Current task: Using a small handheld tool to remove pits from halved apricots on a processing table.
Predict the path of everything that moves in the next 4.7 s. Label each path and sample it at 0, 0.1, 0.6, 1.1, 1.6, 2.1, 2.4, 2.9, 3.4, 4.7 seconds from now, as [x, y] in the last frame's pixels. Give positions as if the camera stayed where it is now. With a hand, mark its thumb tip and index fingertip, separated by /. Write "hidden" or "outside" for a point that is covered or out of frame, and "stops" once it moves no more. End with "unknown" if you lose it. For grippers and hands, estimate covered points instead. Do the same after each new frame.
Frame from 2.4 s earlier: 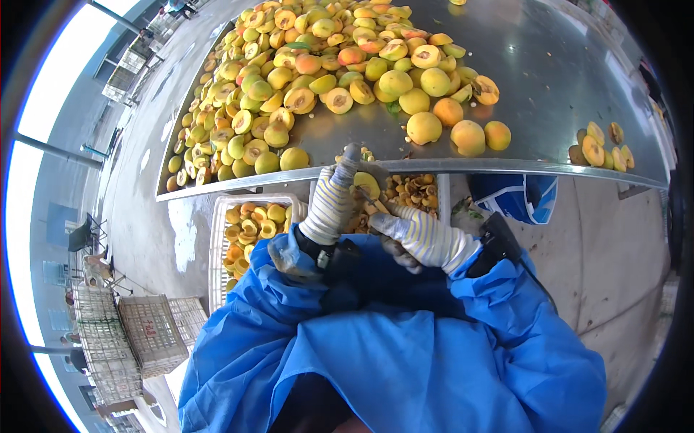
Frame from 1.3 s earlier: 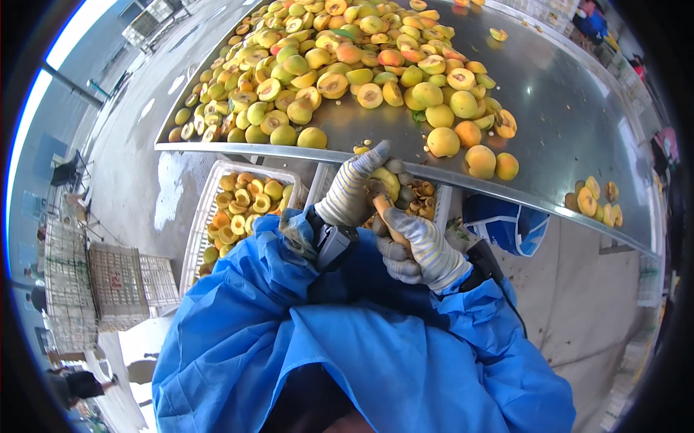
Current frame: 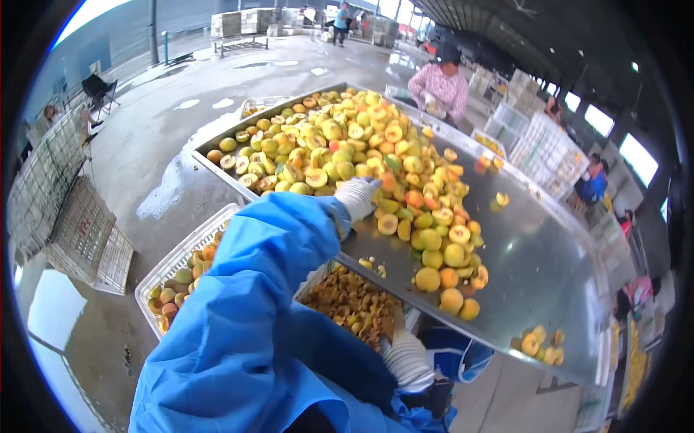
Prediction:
wooden-handled pitting tool: [388, 328] [388, 326] [404, 299] [385, 301] [384, 303] [373, 308] stops
orange-yellow apricot half: hidden hidden [374, 259] [387, 285] [384, 284] [378, 291] stops
left hand: [371, 205]/[373, 187] [371, 206]/[372, 193] [378, 248]/[384, 235] [390, 259]/[397, 276] [383, 250]/[398, 273] [387, 249]/[394, 284] [386, 250]/[391, 286] [376, 246]/[391, 285] [391, 252]/[393, 290] [374, 249]/[392, 283]
right hand: [382, 340]/[399, 311] [383, 340]/[399, 311] [394, 311]/[402, 294] [378, 308]/[393, 298] [376, 314]/[372, 316] [363, 319]/[365, 313] [362, 319]/[365, 310] [369, 315]/[356, 316] [368, 320]/[381, 310] [362, 318]/[370, 310]

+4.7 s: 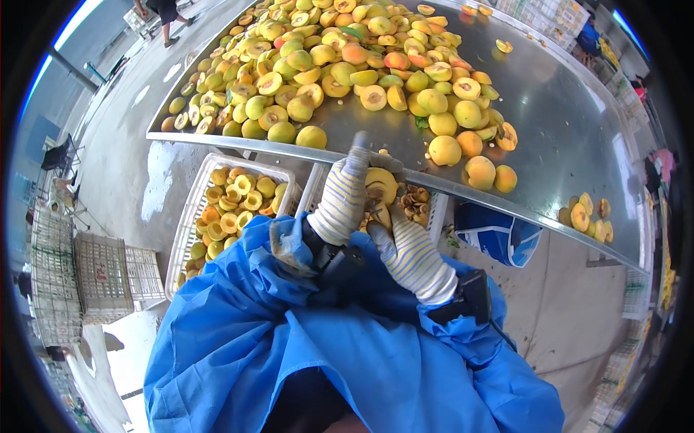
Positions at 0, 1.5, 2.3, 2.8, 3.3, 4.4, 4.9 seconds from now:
wooden-handled pitting tool: [381, 214] [394, 211] [380, 218] [408, 215] [411, 214] [400, 197] [393, 201]
orange-yellow apricot half: [380, 186] [384, 185] [383, 186] [332, 176] hidden hidden hidden
yellow apricot half: hidden hidden hidden hidden hidden [354, 153] [382, 177]
left hand: [355, 135]/[396, 170] [359, 136]/[398, 157] [344, 134]/[389, 161] [295, 134]/[336, 147] [257, 228]/[238, 210] [343, 122]/[368, 122] [358, 140]/[392, 156]
right hand: [371, 227]/[380, 212] [385, 225]/[394, 212] [384, 218]/[373, 239] [403, 227]/[404, 220] [401, 227]/[407, 218] [391, 214]/[397, 203] [391, 214]/[407, 205]

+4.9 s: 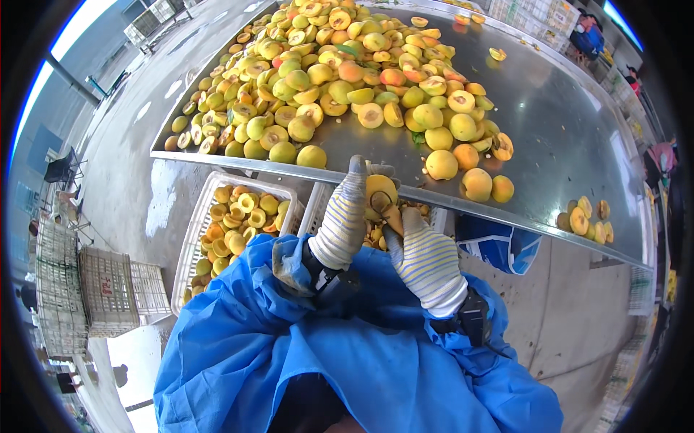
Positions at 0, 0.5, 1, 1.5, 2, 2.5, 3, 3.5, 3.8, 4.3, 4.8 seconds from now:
wooden-handled pitting tool: [391, 216] [385, 221] [385, 227] [406, 225] [410, 233] [403, 231] [398, 212] [386, 224] [381, 226] [381, 231] [375, 229]
yellow apricot half: [380, 194] [378, 198] [387, 199] [359, 178] hidden hidden hidden hidden hidden hidden hidden
green-yellow apricot half: [258, 128] [258, 128] [258, 128] [258, 128] [258, 128] [263, 123] [375, 192] [376, 200] [375, 198] [376, 204] [372, 194]
left hand: [356, 159]/[389, 173] [356, 165]/[387, 180] [370, 161]/[398, 176] [343, 153]/[368, 151] [255, 184]/[239, 164] [272, 123]/[276, 110] [354, 159]/[389, 166] [357, 165]/[388, 181] [360, 162]/[389, 186] [367, 163]/[392, 194] [358, 154]/[383, 172]
right hand: [390, 229]/[405, 220] [379, 238]/[392, 227] [401, 223]/[382, 252] [404, 243]/[409, 233] [405, 249]/[413, 228] [392, 246]/[401, 226] [390, 228]/[402, 209] [379, 237]/[396, 223] [372, 241]/[378, 219] [377, 240]/[375, 247] [386, 240]/[374, 255]

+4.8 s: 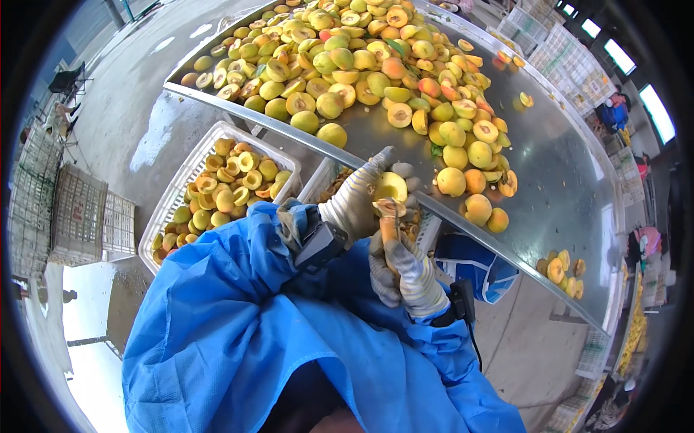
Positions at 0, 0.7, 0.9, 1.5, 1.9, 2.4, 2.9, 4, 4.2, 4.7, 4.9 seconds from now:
wooden-handled pitting tool: [388, 223] [403, 232] [402, 232] [418, 214] [402, 217] [390, 228] [386, 225] [414, 226] [410, 239] [404, 232] [405, 235]
green-yellow apricot half: [300, 104] [300, 104] [314, 114] [389, 174] [402, 195] [394, 205] [391, 201] [381, 187] [299, 171] hidden hidden
yellow apricot half: [330, 105] [330, 105] [330, 105] [330, 105] [330, 105] [330, 105] [330, 105] [330, 105] [330, 105] [338, 99] [342, 98]
left hand: [388, 148]/[406, 172] [287, 112]/[279, 100] [307, 106]/[286, 100] [389, 144]/[401, 143] [393, 164]/[411, 178] [402, 163]/[404, 203] [400, 159]/[405, 200] [379, 148]/[396, 165] [304, 146]/[313, 151] [341, 117]/[329, 94] [347, 113]/[333, 93]
right hand: [398, 236]/[378, 247] [394, 240]/[407, 230] [392, 240]/[404, 230] [408, 228]/[411, 220] [393, 230]/[409, 227] [379, 241]/[382, 230] [387, 226]/[374, 247] [420, 225]/[394, 234] [398, 249]/[409, 234] stops

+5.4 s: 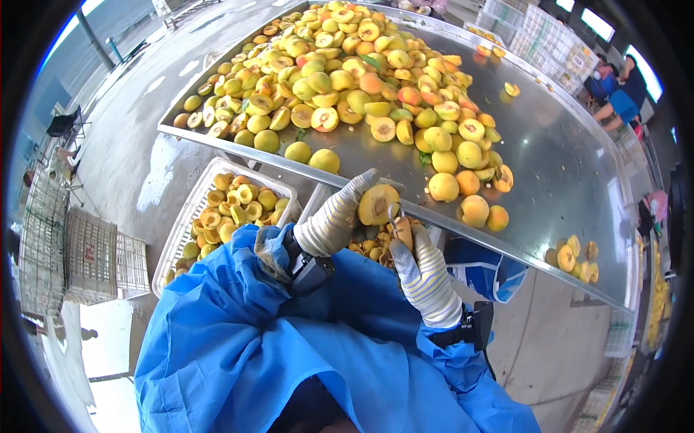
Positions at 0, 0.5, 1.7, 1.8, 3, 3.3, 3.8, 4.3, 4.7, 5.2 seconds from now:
wooden-handled pitting tool: [401, 229] [389, 239] [391, 240] [388, 242] [407, 258] [405, 252] [402, 244] [406, 227] [403, 234] [402, 228]
yellow apricot half: [377, 205] [374, 221] [389, 212] [387, 212] hidden hidden hidden hidden hidden hidden
orange-yellow apricot half: [324, 119] [324, 119] [324, 119] [324, 119] [324, 119] [324, 119] [341, 120] [386, 205] [388, 205] [376, 205]
left hand: [372, 170]/[395, 187] [384, 182]/[397, 206] [385, 179]/[404, 200] [385, 179]/[403, 203] [285, 187]/[283, 180] [306, 128]/[303, 122] [355, 133]/[339, 114] [382, 181]/[398, 182] [381, 182]/[397, 188] [365, 168]/[388, 183]
right hand: [394, 245]/[401, 234] [384, 252]/[399, 241] [392, 240]/[383, 256] [395, 241]/[384, 260] [404, 269]/[414, 245] [406, 264]/[411, 233] [400, 257]/[412, 236] [400, 242]/[411, 225] stops

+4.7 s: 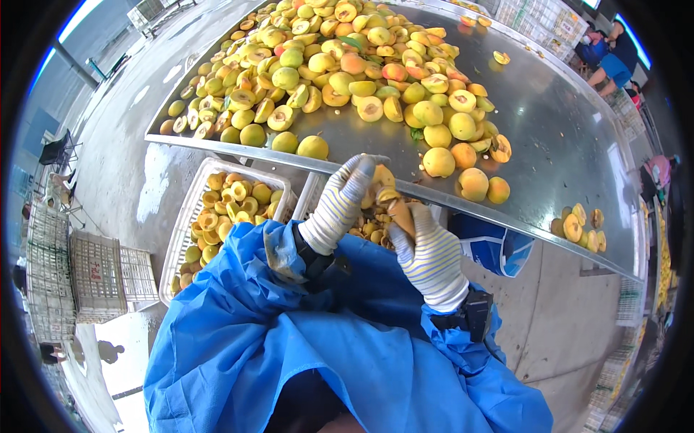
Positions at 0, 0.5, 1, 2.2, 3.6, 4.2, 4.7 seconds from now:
wooden-handled pitting tool: [398, 212] [397, 206] [381, 215] [370, 227] [391, 227] [393, 210] [398, 221]
orange-yellow apricot half: [378, 184] [365, 186] [370, 197] [372, 197] hidden hidden hidden
yellow-green apricot half: [312, 148] [312, 148] [312, 148] [312, 148] [316, 142] [363, 187] [363, 190]
left hand: [368, 161]/[387, 165] [349, 149]/[377, 162] [355, 154]/[383, 182] [371, 154]/[391, 192] [324, 152]/[318, 132] [349, 152]/[384, 160] [357, 153]/[376, 168]
right hand: [397, 224]/[410, 209] [392, 223]/[406, 207] [379, 234]/[397, 220] [382, 228]/[369, 256] [389, 241]/[397, 209] [389, 229]/[396, 210] [395, 232]/[408, 211]

